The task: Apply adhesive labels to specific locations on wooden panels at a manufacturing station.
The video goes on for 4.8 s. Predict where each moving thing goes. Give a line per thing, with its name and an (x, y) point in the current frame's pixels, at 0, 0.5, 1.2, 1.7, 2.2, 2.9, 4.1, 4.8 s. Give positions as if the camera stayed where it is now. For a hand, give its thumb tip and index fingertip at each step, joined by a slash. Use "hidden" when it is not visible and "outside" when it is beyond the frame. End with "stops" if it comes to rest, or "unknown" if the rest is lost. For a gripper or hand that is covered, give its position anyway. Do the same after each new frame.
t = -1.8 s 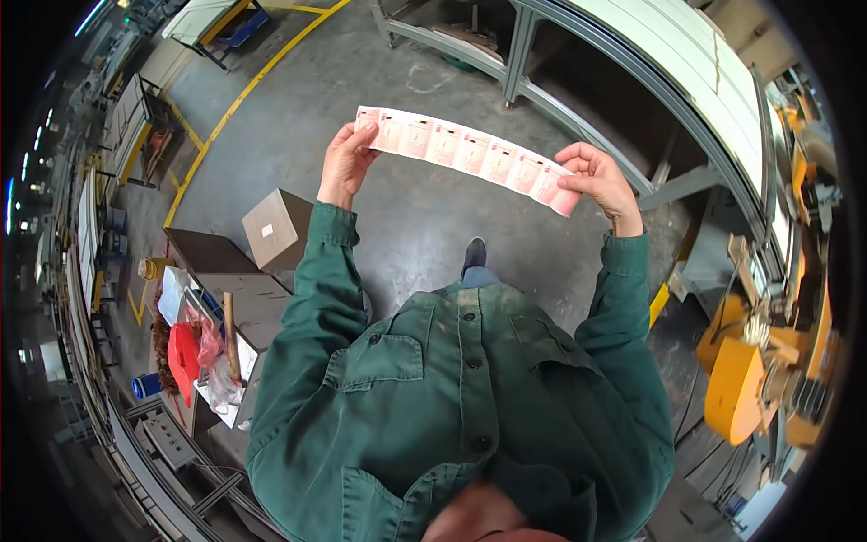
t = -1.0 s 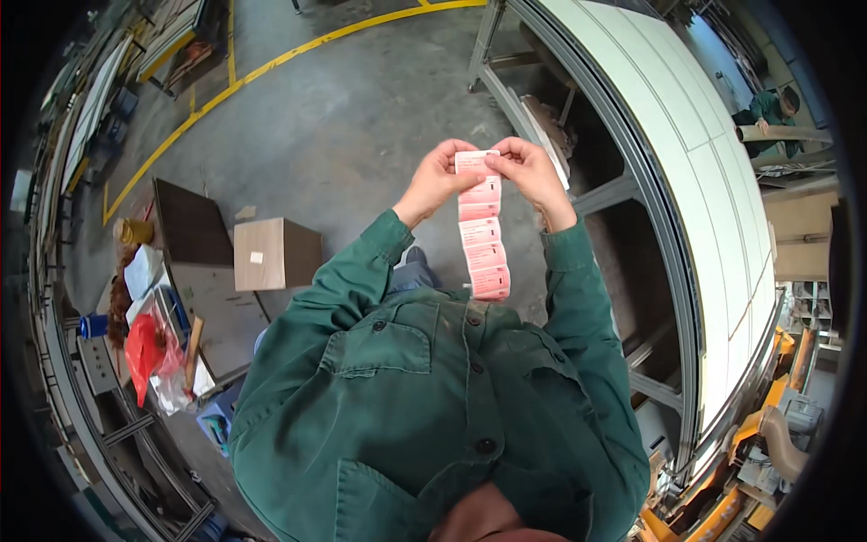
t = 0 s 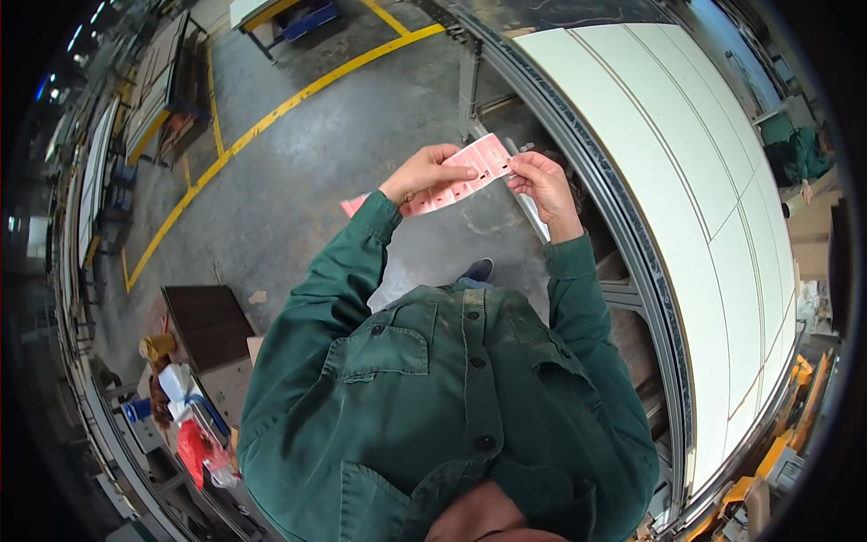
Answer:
strip of pink labels on white backing: (436, 195) (533, 138) (571, 85) (638, 125) (638, 153) (618, 144) (622, 88) (611, 115)
pink adhesive label: hidden hidden hidden hidden hidden hidden (622, 69) (643, 66)
left hand: (472, 170)/(472, 168) (554, 72)/(557, 75) (598, 71)/(604, 76) (601, 80)/(600, 82) (611, 105)/(616, 110) (598, 113)/(601, 117) (590, 90)/(587, 93) (587, 98)/(581, 94)
right hand: (516, 159)/(512, 158) (541, 143)/(534, 136) (639, 82)/(633, 81) (693, 183)/(689, 182) (676, 214)/(673, 214) (616, 120)/(615, 125) (628, 72)/(628, 67) (650, 76)/(649, 76)

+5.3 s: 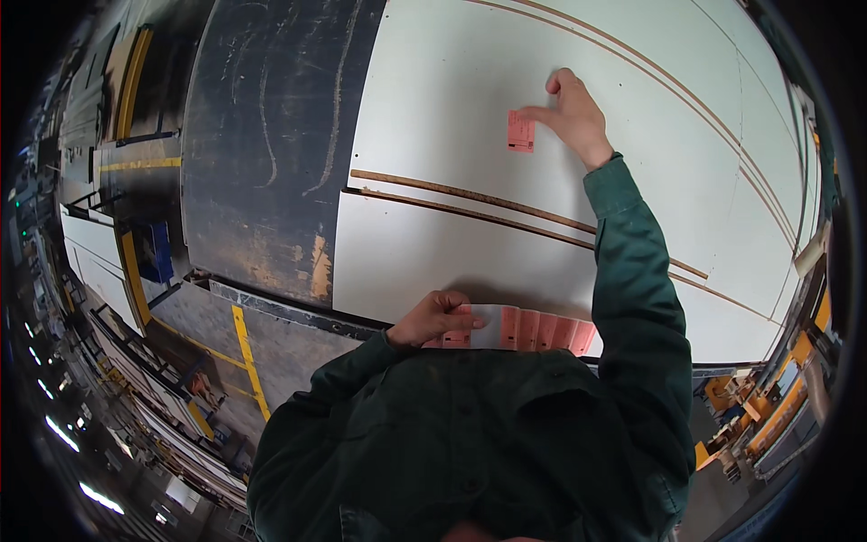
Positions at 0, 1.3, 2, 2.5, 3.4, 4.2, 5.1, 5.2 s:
strip of pink labels on white backing: (520, 329) (512, 241) (546, 206) (517, 146) (548, 166) (548, 172) (444, 194) (422, 184)
pink adhesive label: hidden hidden (481, 179) outside outside stops
left hand: (479, 321)/(458, 325) (444, 235)/(441, 229) (483, 170)/(493, 163) (501, 138)/(498, 144) (512, 165)/(512, 167) (513, 164)/(503, 163) (437, 120)/(428, 99) (421, 119)/(414, 99)
right hand: (529, 113)/(555, 96) (506, 227)/(511, 218) (502, 174)/(472, 148) outside outside outside (464, 89)/(470, 63) (445, 93)/(443, 58)

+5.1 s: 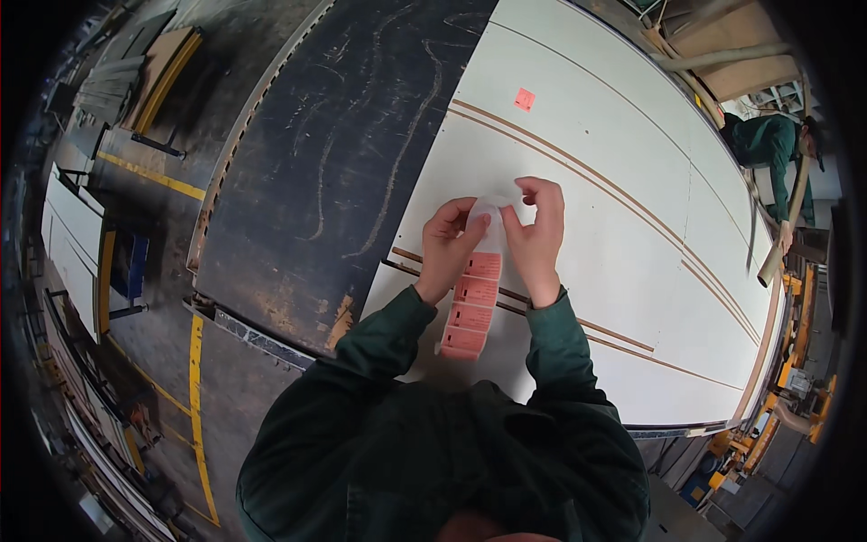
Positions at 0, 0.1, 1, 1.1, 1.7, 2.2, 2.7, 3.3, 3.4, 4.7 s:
strip of pink labels on white backing: (481, 271) (467, 262) (415, 191) (415, 180) (408, 161) (409, 165) (407, 168) (407, 171) (405, 170) (406, 178)
pink adhesive label: hidden hidden (441, 123) (461, 100) (539, 13) (526, 27) stops
left hand: (486, 220)/(481, 204) (472, 217)/(470, 201) (424, 150)/(435, 131) (421, 150)/(431, 132) (409, 157)/(412, 141) (403, 164)/(420, 140) (409, 163)/(419, 142) (406, 163)/(421, 142) (405, 161)/(419, 141) (406, 142)/(410, 130)
right hand: (507, 202)/(516, 186) (494, 202)/(502, 180) (456, 129)/(455, 128) (475, 97)/(475, 97) (547, 16)/(551, 14) (530, 35)/(532, 27) (513, 31)/(525, 23) (511, 26)/(529, 24) (511, 27)/(527, 25) (454, 128)/(465, 106)

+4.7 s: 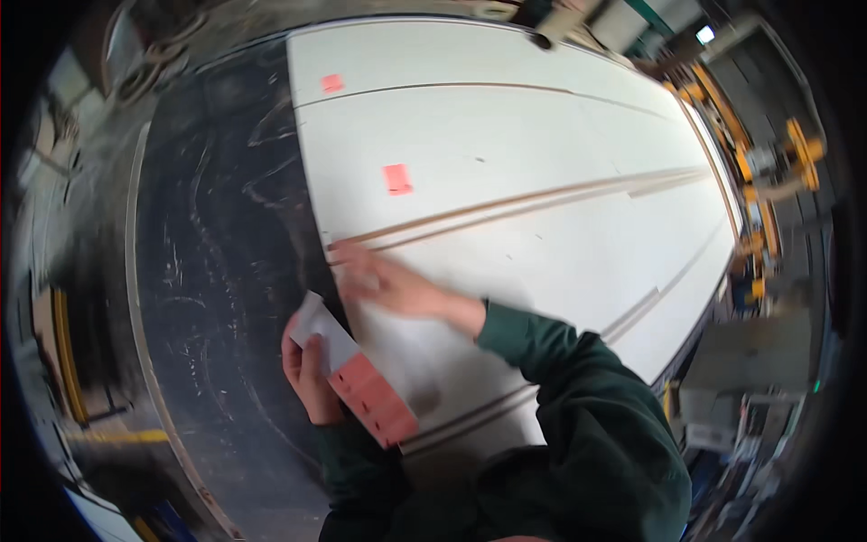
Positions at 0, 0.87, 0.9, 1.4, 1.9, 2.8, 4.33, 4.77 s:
strip of pink labels on white backing: (352, 375) (672, 412) (675, 409) (693, 388) (697, 369) (674, 368) (682, 330) (683, 314)
pink adhesive label: hidden hidden hidden hidden hidden (671, 278) (661, 239) (661, 239)
left hand: (319, 339)/(310, 319) (670, 410)/(663, 409) (673, 406)/(667, 405) (689, 384)/(686, 380) (703, 360)/(700, 361) (669, 357)/(670, 359) (682, 311)/(680, 316) (688, 302)/(683, 306)
right hand: (354, 288)/(343, 247) (686, 415)/(685, 411) (690, 411)/(689, 408) (709, 393)/(707, 392) (708, 361)/(707, 359) (661, 272)/(660, 271) (662, 250)/(657, 230) (688, 288)/(685, 287)

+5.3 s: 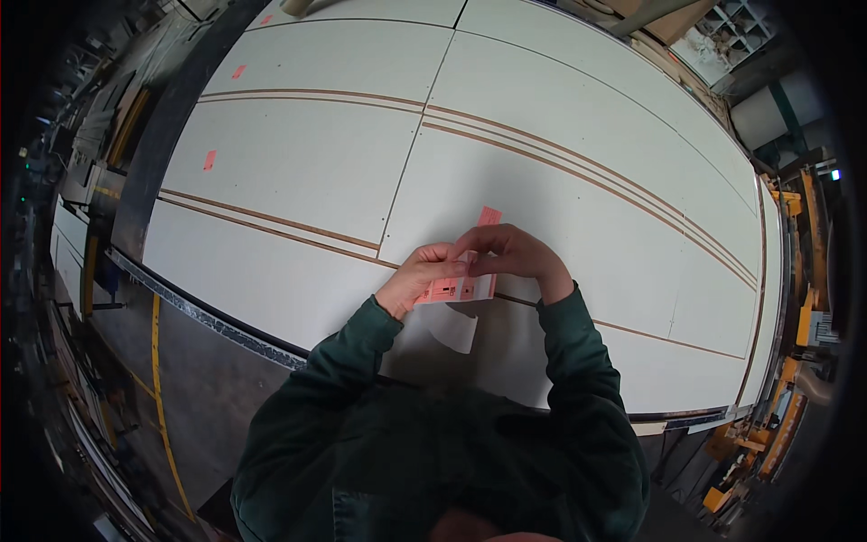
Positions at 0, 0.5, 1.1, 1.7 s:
strip of pink labels on white backing: (447, 290) (436, 257) (444, 252) (447, 254)
pink adhesive label: (467, 278) (430, 60) (515, 100) (515, 104)
left hand: (457, 264)/(468, 255) (439, 233)/(442, 236) (446, 235)/(449, 239) (447, 240)/(450, 241)
right hand: (469, 266)/(455, 251) (442, 66)/(442, 57) (513, 100)/(518, 98) (511, 95)/(534, 93)

